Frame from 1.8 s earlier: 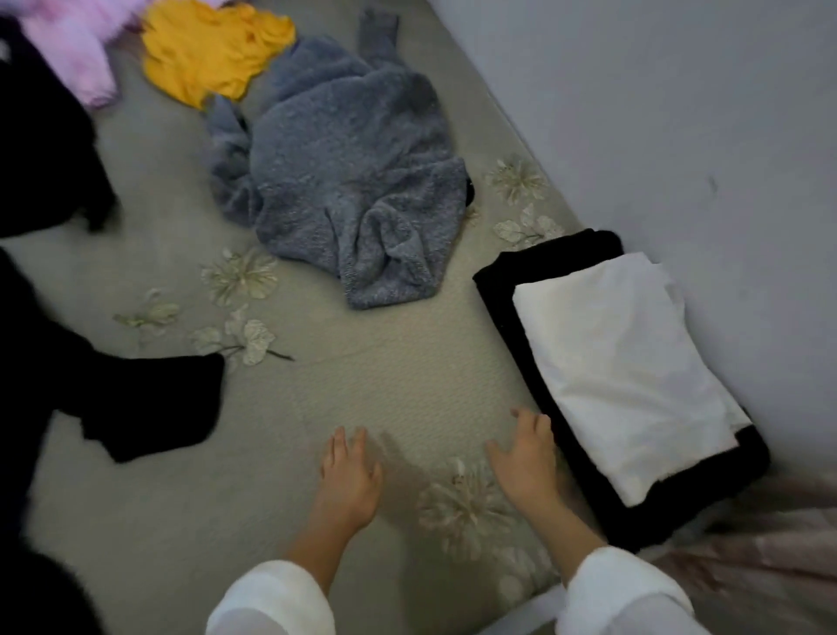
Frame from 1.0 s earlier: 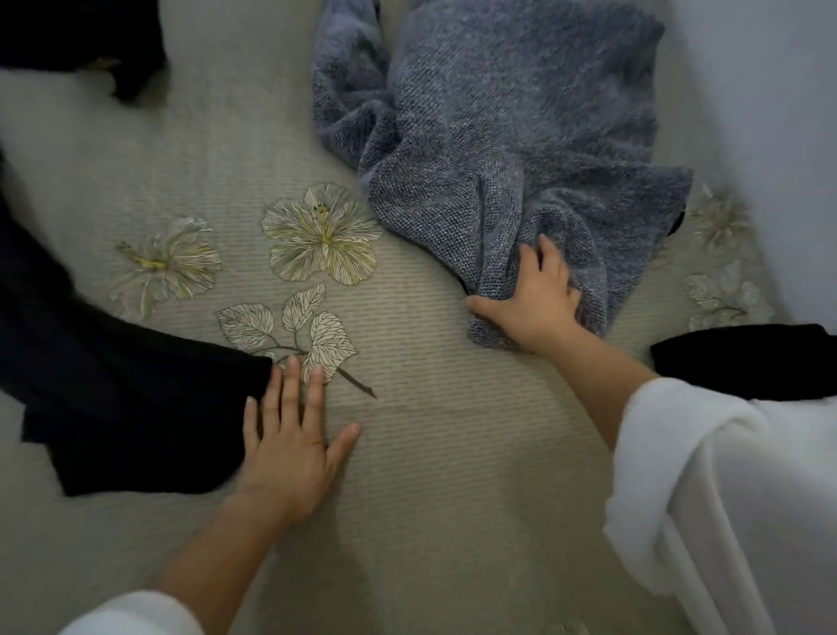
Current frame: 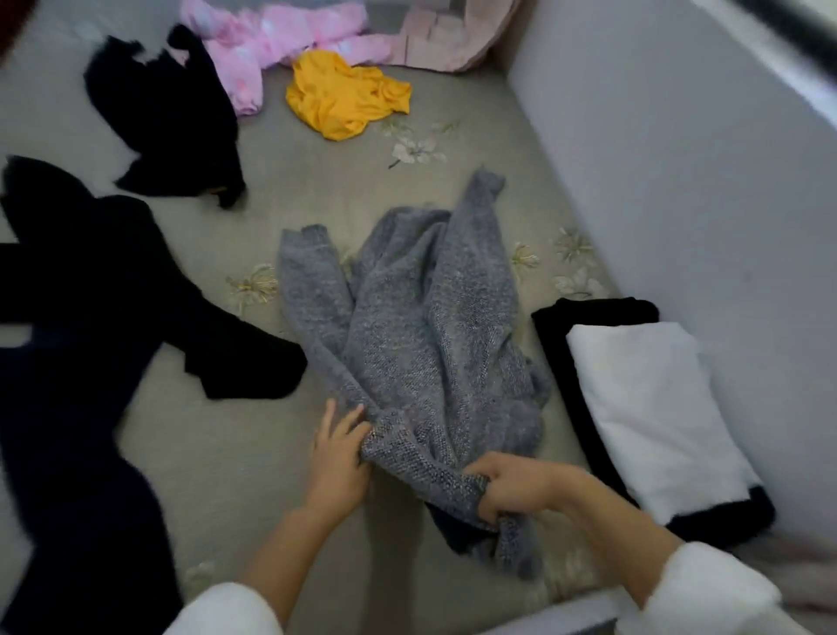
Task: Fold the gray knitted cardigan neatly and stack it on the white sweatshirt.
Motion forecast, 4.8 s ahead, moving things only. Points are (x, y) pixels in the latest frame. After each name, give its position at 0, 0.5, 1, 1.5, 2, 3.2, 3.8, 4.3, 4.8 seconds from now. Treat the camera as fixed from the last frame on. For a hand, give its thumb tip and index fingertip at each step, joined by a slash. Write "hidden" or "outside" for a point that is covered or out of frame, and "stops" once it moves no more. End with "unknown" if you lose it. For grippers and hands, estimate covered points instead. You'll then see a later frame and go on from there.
gray knitted cardigan: (425, 360) (502, 361) (391, 317) (395, 285) (411, 331) (379, 353) (343, 525) (317, 512) (297, 470)
left hand: (368, 451)/(372, 412) (483, 118)/(547, 148) unknown
right hand: (487, 518)/(470, 516) outside outside/(794, 47) (756, 211)/(736, 174) outside (601, 275)/(577, 308) (447, 534)/(441, 534) (386, 549)/(393, 534) (481, 484)/(430, 393)

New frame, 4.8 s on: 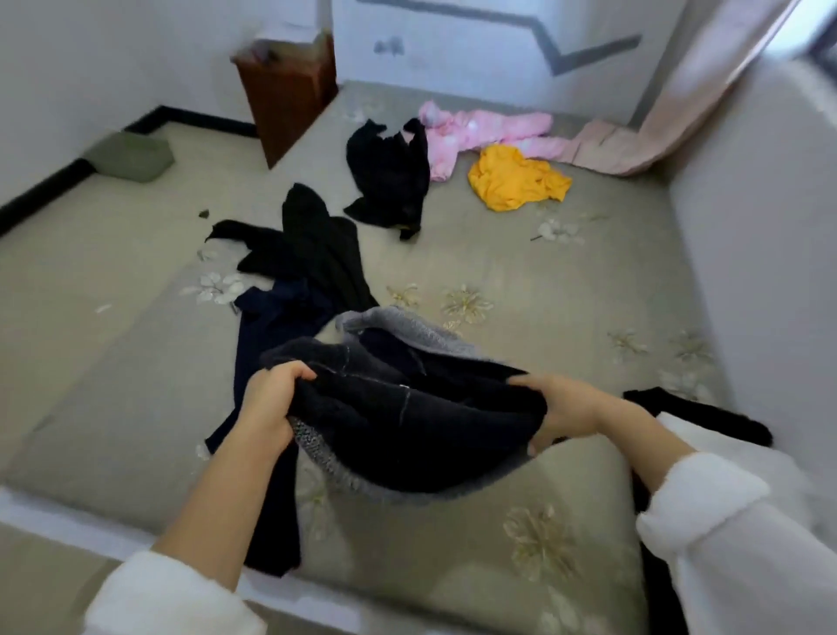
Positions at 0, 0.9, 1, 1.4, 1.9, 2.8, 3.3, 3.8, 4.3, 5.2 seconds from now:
gray knitted cardigan: (405, 406) (506, 282) (518, 238) (533, 114) (449, 392) (457, 428) (464, 423) (461, 413) (457, 385) (468, 367)
left hand: (316, 376)/(315, 365) (399, 50)/(382, 59) (404, 11)/(385, 20) outside (349, 443)/(338, 439) (366, 456)/(374, 464) (392, 530)/(418, 494) (368, 428)/(380, 426) (365, 385)/(374, 384) (470, 312)/(468, 319)
right hand: (525, 444)/(509, 382) (745, 147)/(734, 146) (775, 99)/(767, 90) (815, 92)/(823, 49) (569, 498)/(561, 487) (560, 556)/(553, 563) (450, 527)/(452, 490) (461, 419)/(456, 414) (410, 369)/(408, 368) (495, 382)/(504, 371)

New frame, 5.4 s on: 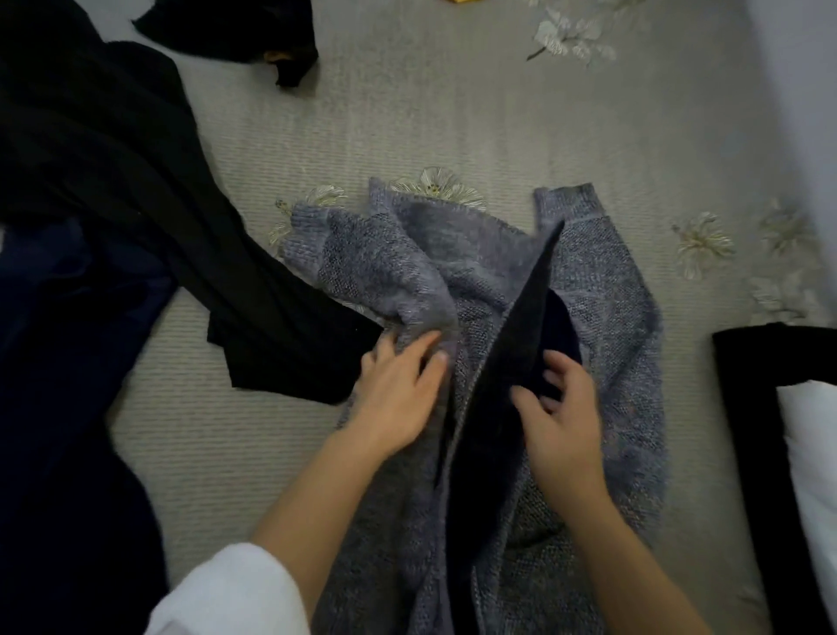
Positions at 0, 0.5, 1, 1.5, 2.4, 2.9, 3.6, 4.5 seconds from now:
gray knitted cardigan: (490, 406) (431, 434) (418, 422) (420, 397) (434, 354) (443, 356) (453, 322) (443, 332)
left hand: (442, 351)/(439, 328) (185, 387)/(105, 357) (252, 404)/(243, 442) (336, 254)/(311, 224) (317, 205)/(306, 186) (414, 283)/(411, 258) (396, 248)/(381, 226) (406, 206)/(386, 177)
right hand: (509, 384)/(545, 351) (536, 389)/(545, 379) (522, 320)/(534, 269) (442, 297)/(469, 286) (477, 214)/(477, 241) (573, 271)/(607, 285) (534, 214)/(544, 206) (458, 281)/(465, 270)

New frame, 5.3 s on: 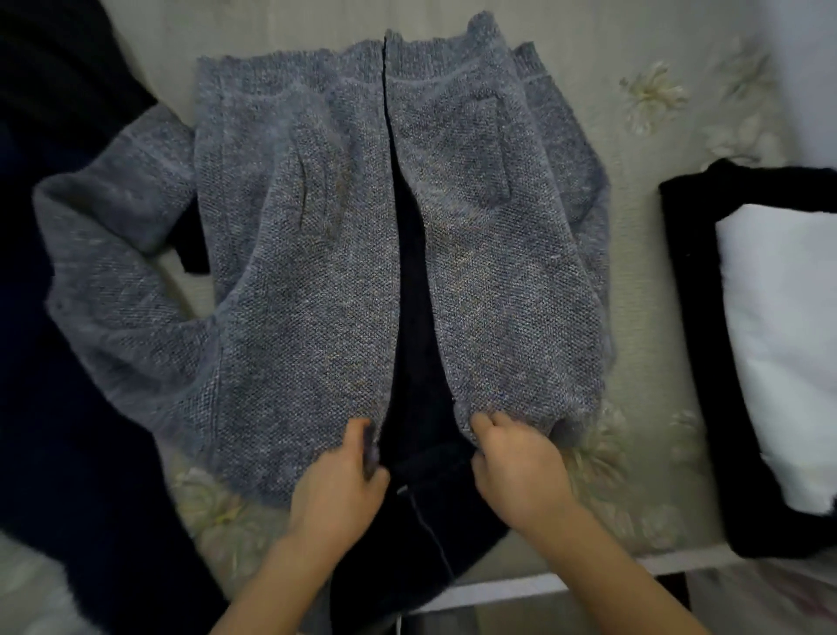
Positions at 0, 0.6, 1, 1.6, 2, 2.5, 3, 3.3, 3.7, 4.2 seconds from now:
gray knitted cardigan: (386, 288) (379, 308) (373, 310) (385, 282) (389, 280) (384, 264) (390, 255) (382, 258) (376, 260) (391, 321)
left hand: (384, 456)/(369, 412) (385, 464)/(394, 436) (383, 429)/(386, 410) (421, 314)/(405, 269) (420, 315)/(406, 273) (420, 320)/(406, 278) (420, 320)/(406, 274) (419, 321)/(406, 275) (418, 319)/(402, 272) (393, 375)/(393, 341)
right hand: (470, 442)/(470, 430) (436, 541)/(415, 509) (426, 506)/(410, 487) (566, 249)/(581, 252) (660, 307)/(698, 287) (496, 109)/(499, 135) (455, 87)/(450, 82) (393, 124)/(408, 141) (403, 135)/(402, 121) (500, 372)/(497, 348)

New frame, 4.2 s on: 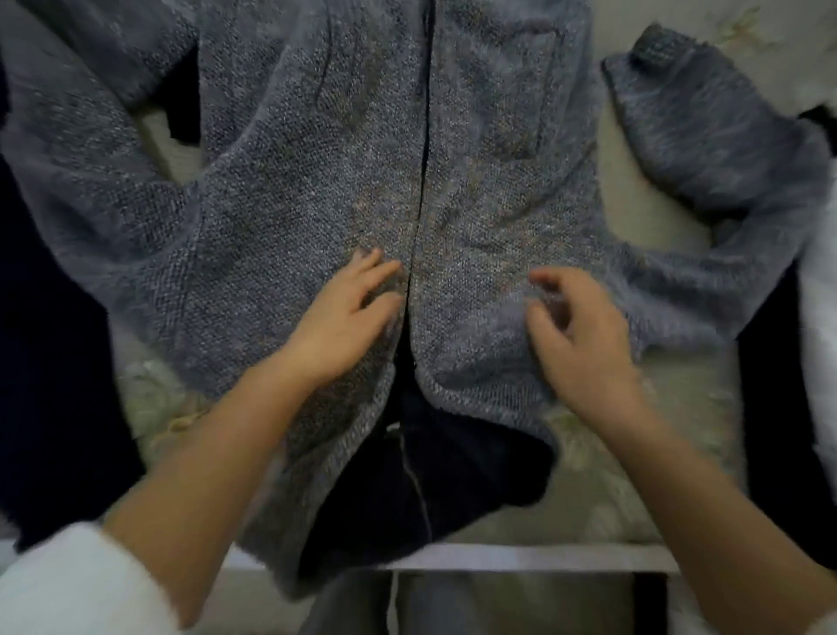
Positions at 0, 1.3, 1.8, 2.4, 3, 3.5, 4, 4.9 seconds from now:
gray knitted cardigan: (405, 223) (406, 209) (424, 166) (422, 173) (435, 168) (450, 165) (433, 161) (411, 165)
left hand: (398, 291)/(403, 255) (242, 269)/(268, 238) (284, 210)/(297, 189) (458, 236)/(444, 192) (563, 288)/(557, 242) (587, 285)/(562, 240) (619, 341)/(613, 292) (449, 192)/(441, 144)
right hand: (528, 298)/(528, 273) (587, 313)/(590, 293) (500, 232)/(495, 240) (561, 233)/(562, 218) (729, 242)/(704, 239) unknown

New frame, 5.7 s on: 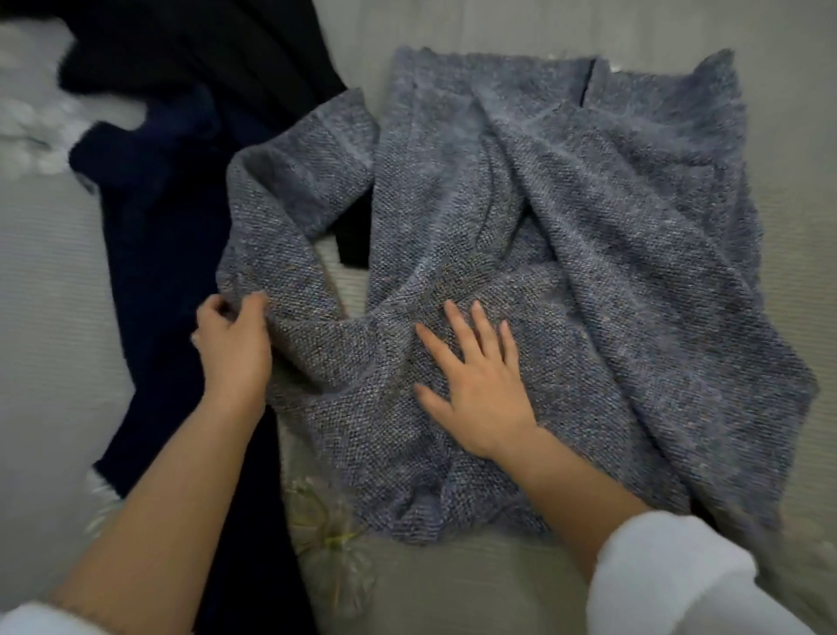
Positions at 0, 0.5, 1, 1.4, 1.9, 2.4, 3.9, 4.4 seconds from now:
gray knitted cardigan: (549, 295) (521, 287) (516, 288) (540, 294) (538, 302) (545, 304) (550, 305) (622, 531)
left hand: (261, 289)/(227, 292) (116, 284)/(176, 272) (5, 227)/(58, 230) (485, 386)/(500, 324) (387, 466)/(404, 413) (414, 422)/(402, 377) (438, 476)/(496, 428) outside
right hand: (416, 380)/(421, 318) (383, 369)/(393, 301) (381, 389)/(391, 315) (593, 331)/(589, 315) (607, 201)/(630, 178) (593, 254)/(622, 255) (661, 517)/(633, 439) outside

